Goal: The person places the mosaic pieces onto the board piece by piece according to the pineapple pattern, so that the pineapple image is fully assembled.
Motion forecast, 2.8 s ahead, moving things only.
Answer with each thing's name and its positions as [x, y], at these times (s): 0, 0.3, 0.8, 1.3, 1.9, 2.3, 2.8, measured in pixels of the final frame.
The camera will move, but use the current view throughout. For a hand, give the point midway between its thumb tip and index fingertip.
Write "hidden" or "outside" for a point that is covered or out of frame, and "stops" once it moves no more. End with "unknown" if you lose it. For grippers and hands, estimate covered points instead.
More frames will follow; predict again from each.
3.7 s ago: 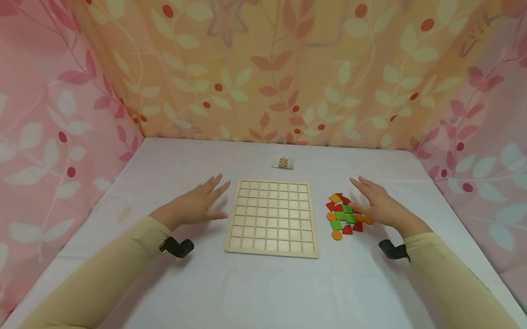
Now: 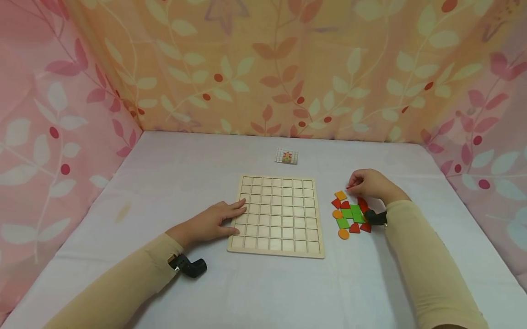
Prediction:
red triangle mosaic piece: [349, 187] [334, 179] [300, 180] [279, 184] stops
right hand: [348, 191] [334, 180] [301, 177] [278, 181] [276, 181] [275, 183] [292, 174]

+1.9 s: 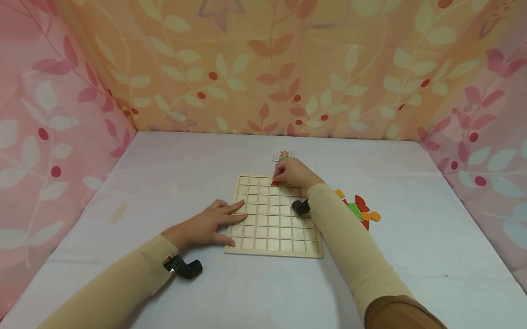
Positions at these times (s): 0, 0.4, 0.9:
right hand: [273, 180] [272, 183] [289, 173]

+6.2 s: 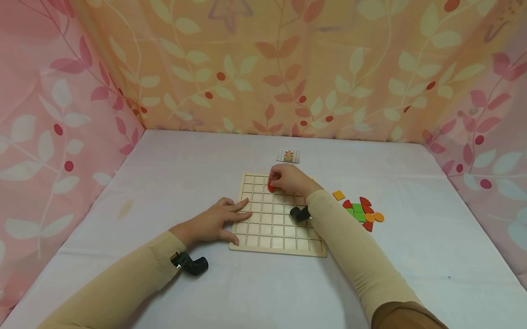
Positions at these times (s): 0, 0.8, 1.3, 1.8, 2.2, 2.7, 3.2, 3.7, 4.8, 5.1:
right hand: [268, 184] [268, 188] [264, 189] [266, 189] [268, 189] [269, 188] [292, 176] [318, 177] [357, 198] [340, 195]

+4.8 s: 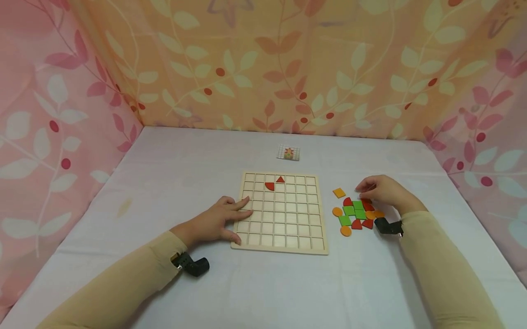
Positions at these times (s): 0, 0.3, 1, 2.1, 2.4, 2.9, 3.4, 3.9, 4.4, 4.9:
orange square mosaic piece: [339, 193] [339, 193] [324, 184] [280, 187] [279, 187] [280, 187] [280, 187] hidden hidden hidden
right hand: [357, 195] [341, 192] [328, 184] [280, 185] [280, 185] [276, 184] [272, 186] [273, 188] stops

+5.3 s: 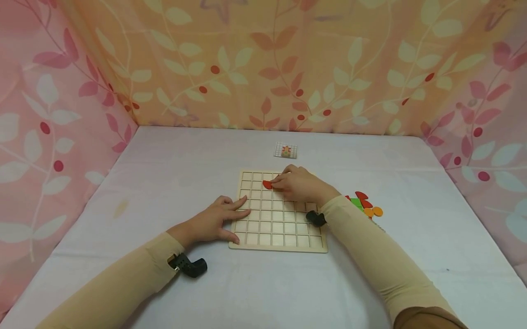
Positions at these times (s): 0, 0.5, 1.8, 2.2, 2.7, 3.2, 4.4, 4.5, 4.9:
red quarter-circle mosaic piece: hidden [346, 200] [346, 200] [342, 197] [324, 184] [304, 181] [286, 186] stops
right hand: [276, 189] [305, 177] [347, 202] [344, 202] [322, 185] [301, 180] [286, 184] stops

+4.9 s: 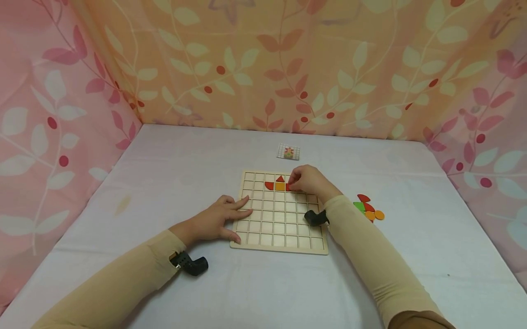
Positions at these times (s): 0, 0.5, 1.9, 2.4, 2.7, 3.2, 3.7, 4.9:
red quarter-circle mosaic piece: [363, 198] [363, 198] [362, 196] [362, 196] [361, 195] [355, 186] [332, 178] [279, 189]
right hand: [288, 186] [290, 187] [362, 198] [361, 199] [361, 199] [354, 186] [331, 177] [276, 187]

